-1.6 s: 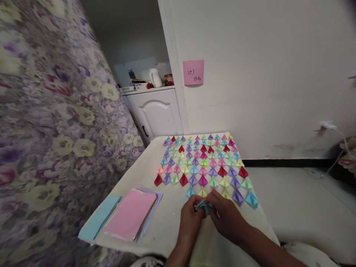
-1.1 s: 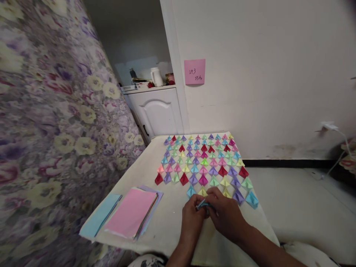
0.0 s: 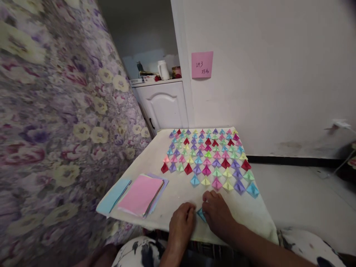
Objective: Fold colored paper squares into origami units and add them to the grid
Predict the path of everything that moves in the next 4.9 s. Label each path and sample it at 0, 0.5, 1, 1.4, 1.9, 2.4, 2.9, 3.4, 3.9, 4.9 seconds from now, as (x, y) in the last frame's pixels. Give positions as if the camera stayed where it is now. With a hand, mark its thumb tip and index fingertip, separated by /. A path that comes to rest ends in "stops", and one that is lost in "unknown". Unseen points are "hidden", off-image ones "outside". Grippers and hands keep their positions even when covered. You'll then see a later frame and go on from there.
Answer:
light blue origami unit: (201, 214) (205, 215) (206, 212) (205, 213) (205, 214) (202, 214) (202, 214) (209, 213) (210, 213) (208, 209)
left hand: (192, 208)/(197, 210) (194, 205)/(199, 208) (199, 210)/(202, 210) (198, 209)/(202, 210) (199, 206)/(202, 209) (194, 209)/(199, 211) (194, 211)/(200, 208) (203, 213)/(207, 213) (206, 209)/(207, 214) (201, 207)/(203, 210)
right hand: (205, 210)/(204, 213) (214, 210)/(207, 204) (214, 212)/(208, 211) (210, 209)/(208, 214) (211, 209)/(207, 211) (207, 212)/(206, 213) (208, 213)/(205, 212) (218, 199)/(214, 197) (219, 199)/(215, 198) (217, 201)/(214, 201)

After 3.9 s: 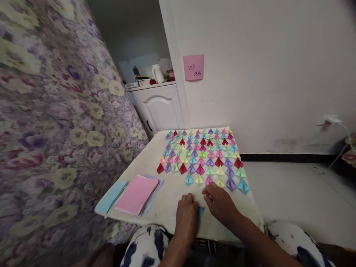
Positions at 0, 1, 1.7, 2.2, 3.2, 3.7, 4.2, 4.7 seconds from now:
light blue origami unit: (200, 211) (198, 207) (196, 208) (194, 209) (197, 209) (197, 207) (186, 196) (179, 177)
left hand: (197, 207)/(198, 211) (192, 205)/(194, 208) (192, 204)/(194, 208) (184, 206)/(188, 206) (190, 208)/(193, 212) (191, 209)/(194, 210) (181, 197)/(183, 200) (176, 179)/(177, 181)
right hand: (209, 197)/(204, 196) (207, 199)/(204, 199) (197, 200)/(197, 202) (206, 200)/(202, 199) (205, 204)/(201, 203) (207, 211)/(205, 210) (208, 216)/(204, 212) (206, 217)/(203, 215)

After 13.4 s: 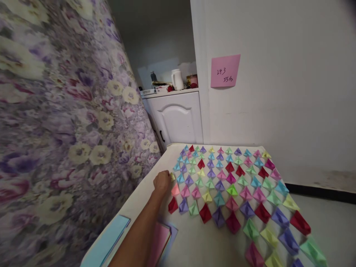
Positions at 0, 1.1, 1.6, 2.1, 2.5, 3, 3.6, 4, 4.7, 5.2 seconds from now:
pink paper square: (159, 242) (159, 242) (159, 242) (159, 242) (159, 242) (142, 254) (157, 248) outside outside outside
left hand: (171, 177)/(168, 174) (163, 185)/(162, 191) (148, 244)/(151, 250) (158, 263)/(155, 249) (158, 258)/(154, 252) (154, 265)/(153, 264) outside outside outside outside

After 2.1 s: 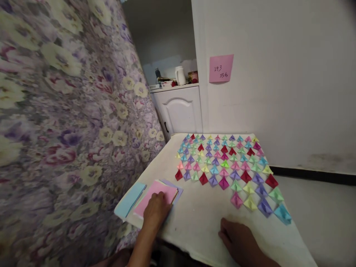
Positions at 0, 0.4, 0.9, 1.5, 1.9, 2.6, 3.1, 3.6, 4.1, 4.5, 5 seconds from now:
pink paper square: (157, 197) (157, 197) (157, 199) (169, 190) (233, 232) (236, 228) (232, 215) (228, 209) (225, 207) (226, 210) (234, 237)
left hand: (169, 205)/(166, 199) (169, 202)/(165, 200) (166, 206)/(165, 206) (167, 205)/(171, 203) (230, 262)/(231, 254) (206, 222)/(201, 207) (204, 211)/(193, 196) (216, 217)/(211, 203) (215, 217)/(214, 206) (213, 215)/(215, 214) (220, 221)/(221, 222)
right hand: (225, 233)/(225, 236) (225, 233)/(225, 235) (226, 235)/(226, 239) (225, 235)/(226, 240) (236, 218)/(227, 219) (246, 227)/(234, 214) (246, 213)/(236, 208) (243, 210)/(242, 190) (241, 213)/(237, 208) (241, 211)/(237, 210) (236, 225)/(234, 219)

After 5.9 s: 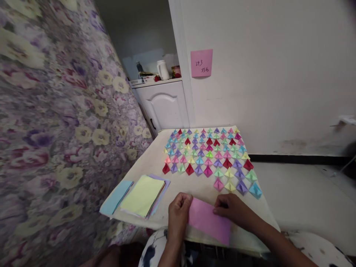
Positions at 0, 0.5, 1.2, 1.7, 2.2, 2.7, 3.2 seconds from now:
pink paper square: (209, 220) (207, 217) (197, 201) (199, 205) (213, 219) stops
left hand: (192, 196)/(191, 205) (189, 193)/(188, 200) (194, 197)/(196, 197) (196, 199)/(199, 196) (208, 205)/(210, 202) (205, 202)/(208, 198) (208, 204)/(206, 213)
right hand: (216, 212)/(218, 213) (221, 212)/(225, 214) (212, 205)/(217, 208) (216, 208)/(217, 208) (211, 206)/(219, 209) (211, 201)/(218, 206) (215, 195)/(221, 198)

